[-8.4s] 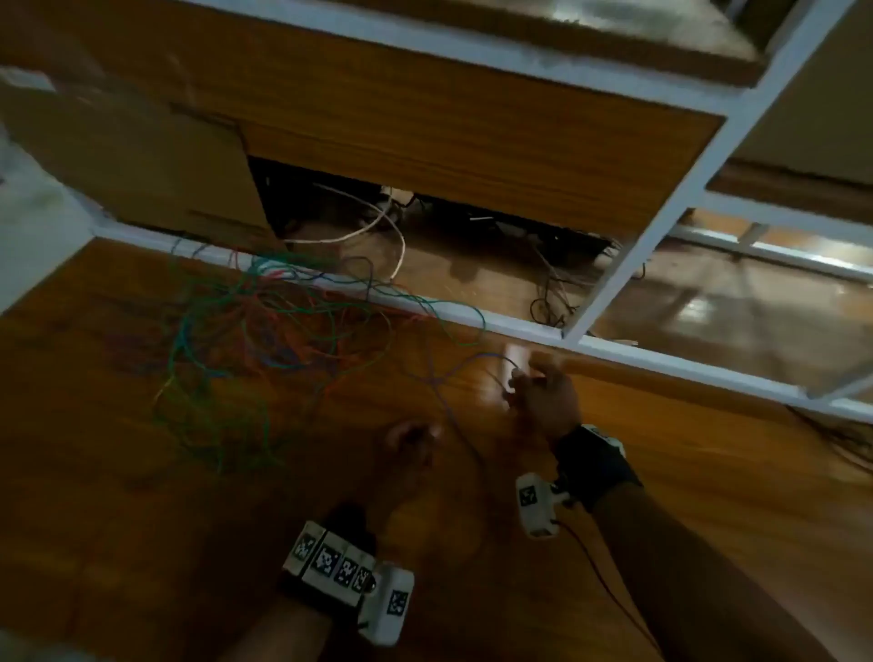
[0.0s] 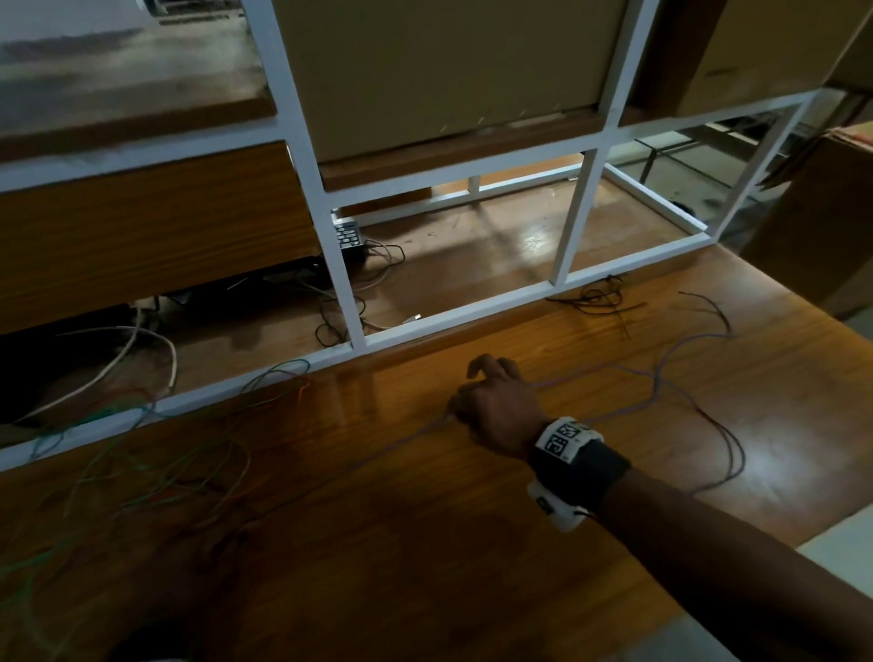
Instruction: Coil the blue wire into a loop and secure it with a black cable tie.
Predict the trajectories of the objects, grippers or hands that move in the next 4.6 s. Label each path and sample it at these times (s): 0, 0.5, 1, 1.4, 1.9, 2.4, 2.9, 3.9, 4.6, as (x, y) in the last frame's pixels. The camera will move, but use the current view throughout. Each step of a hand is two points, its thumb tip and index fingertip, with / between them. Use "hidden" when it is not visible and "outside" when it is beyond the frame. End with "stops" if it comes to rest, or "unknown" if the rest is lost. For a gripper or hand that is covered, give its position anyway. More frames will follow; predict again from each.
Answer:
blue wire: hidden hidden (530, 363) (502, 345) (467, 325) (472, 321) (454, 322) (437, 388) (440, 374)
tangle of green and red wires: hidden hidden (117, 522) (123, 529) (113, 534) (130, 512) (122, 519) (101, 532) (116, 549)

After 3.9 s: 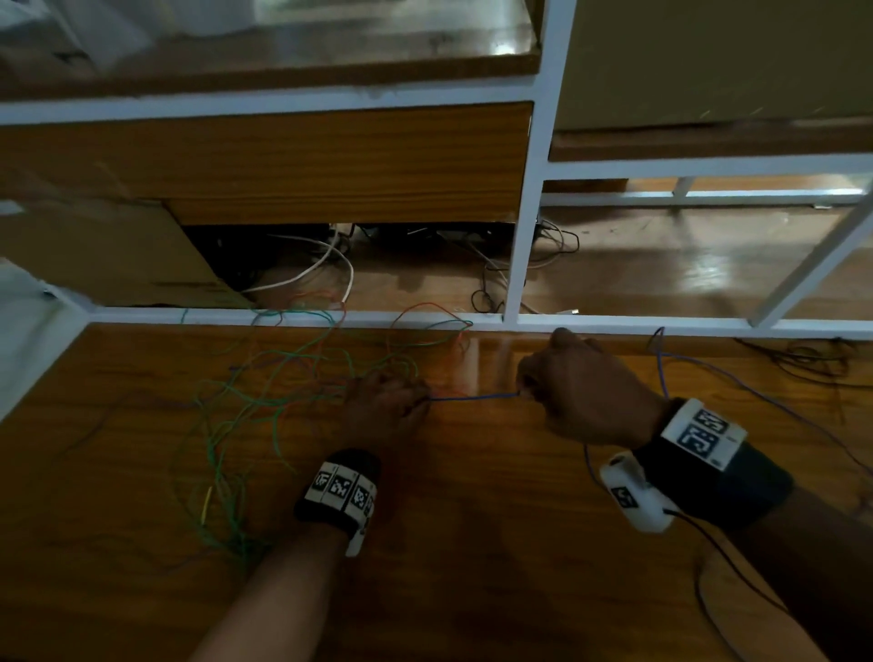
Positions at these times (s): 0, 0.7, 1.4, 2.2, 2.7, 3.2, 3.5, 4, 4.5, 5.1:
blue wire: (600, 389) (599, 377) (578, 380) (582, 391) (577, 398) (566, 403) (574, 405) (582, 407) (591, 398) (726, 464)
tangle of green and red wires: (286, 396) (289, 413) (286, 418) (284, 420) (284, 419) (283, 419) (284, 421) (280, 424) (242, 436) (342, 460)
left hand: (429, 405)/(425, 398) (422, 429)/(411, 406) (431, 426)/(421, 402) (419, 437)/(415, 404) (416, 449)/(425, 428) (406, 433)/(417, 417) (405, 429)/(402, 421) (457, 417)/(449, 412) (450, 416)/(439, 357) (560, 464)/(570, 477)
right hand: (543, 398)/(529, 392) (470, 439)/(479, 423) (459, 427)/(458, 414) (447, 438)/(453, 439) (453, 461)/(456, 446) (482, 413)/(494, 417) (520, 405)/(510, 408) (512, 390)/(509, 392) (568, 395)/(562, 401) (690, 429)/(673, 427)

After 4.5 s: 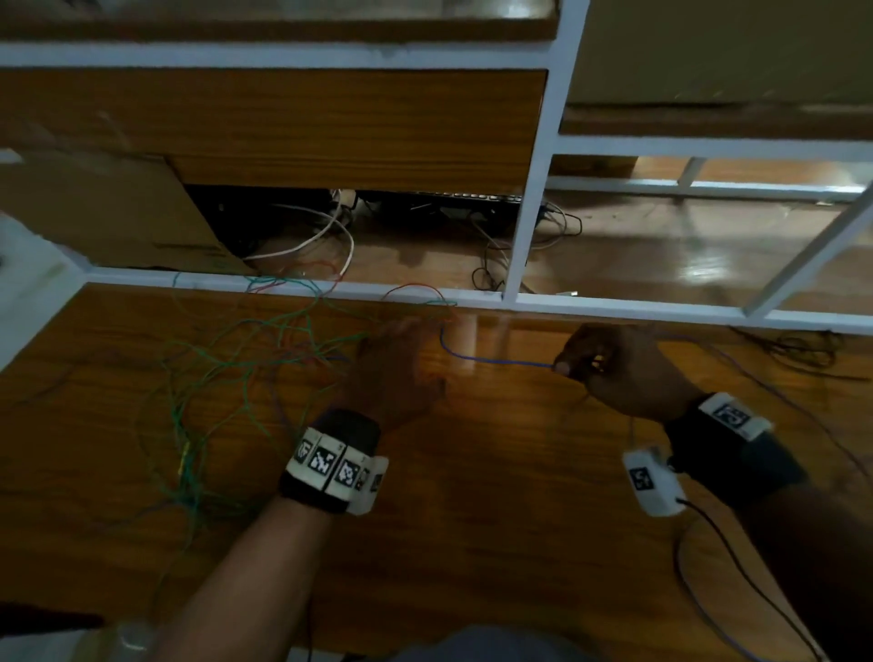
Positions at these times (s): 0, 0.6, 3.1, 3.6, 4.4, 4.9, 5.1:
blue wire: (587, 371) (714, 437) outside outside outside (834, 495) (812, 500)
tangle of green and red wires: (245, 389) (325, 407) stops
left hand: (449, 384)/(440, 326) (554, 431)/(562, 444) unknown
right hand: (564, 368)/(558, 373) (681, 403)/(665, 401) (768, 546)/(708, 531) (751, 555)/(728, 568) (710, 521)/(695, 532) (694, 471)/(676, 467) (682, 504)/(650, 488)

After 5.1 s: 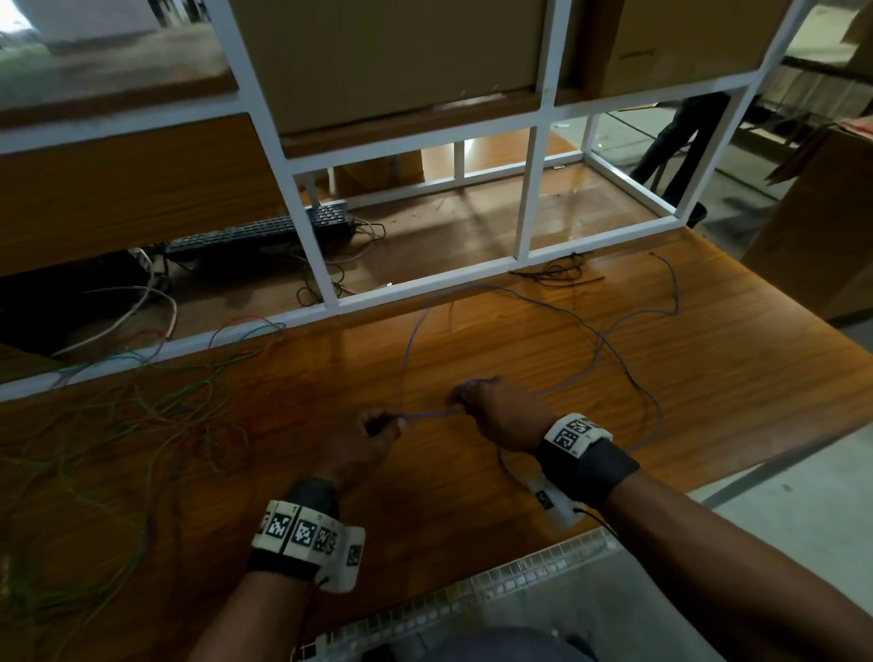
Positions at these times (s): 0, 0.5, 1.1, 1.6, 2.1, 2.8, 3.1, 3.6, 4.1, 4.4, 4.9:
blue wire: (532, 362) (512, 359) (479, 340) (479, 373) (457, 383) (487, 314) (463, 381) (436, 405) (477, 295) (501, 328) (443, 407)
left hand: (408, 417)/(408, 417) (420, 370)/(421, 372) (425, 380)/(429, 376) (414, 383)/(413, 397) (423, 343)/(431, 350) (413, 382)/(422, 386) (384, 346)/(387, 342) (398, 314)/(402, 306) (453, 382)/(459, 387) (407, 398)/(407, 398) (399, 297)/(397, 291)
right hand: (472, 406)/(452, 405) (473, 438)/(464, 445) (444, 325)/(411, 311) (446, 394)/(440, 398) (436, 395)/(435, 416) (487, 306)/(472, 304) (462, 407)/(460, 424) (424, 398)/(397, 415) (464, 282)/(440, 284) (502, 354)/(495, 352) (437, 417)/(434, 440)

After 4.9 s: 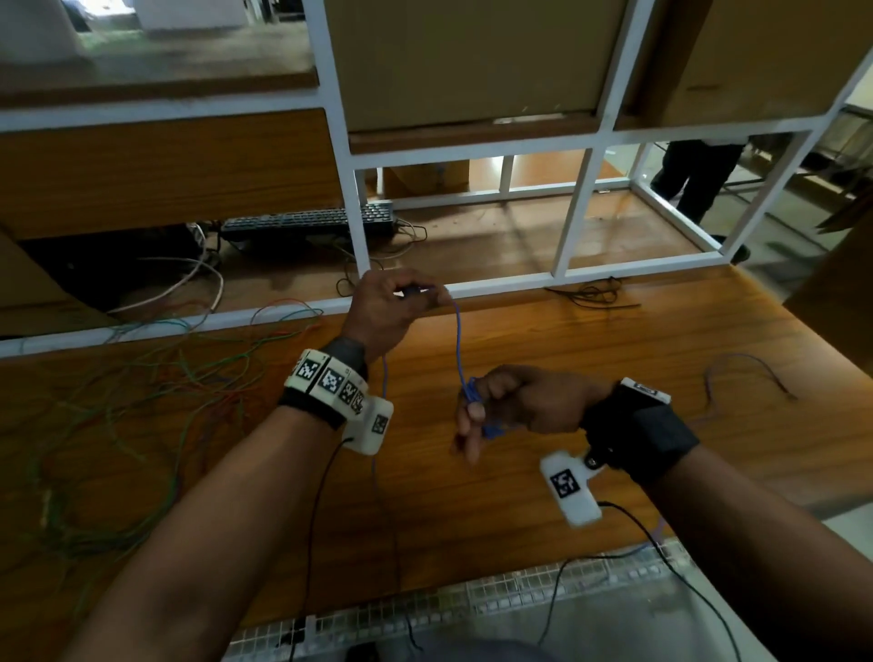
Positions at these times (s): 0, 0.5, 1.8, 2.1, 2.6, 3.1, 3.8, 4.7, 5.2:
blue wire: (476, 404) (581, 257) (588, 292) (525, 374) (498, 413) (587, 286) (489, 403) (552, 323) (517, 427)
left hand: (445, 294)/(444, 288) (489, 367)/(494, 380) (493, 393)/(493, 404) (448, 354)/(451, 356) (476, 344)/(478, 339) (500, 398)/(499, 410) (467, 312)/(476, 317) (477, 374)/(474, 385) (504, 369)/(507, 373)
right hand: (470, 413)/(464, 435) (553, 262)/(537, 267) (561, 293)/(551, 289) (492, 388)/(529, 416) (489, 407)/(480, 421) (563, 284)/(542, 294) (468, 391)/(471, 427) (531, 342)/(526, 354) (512, 423)/(516, 453)

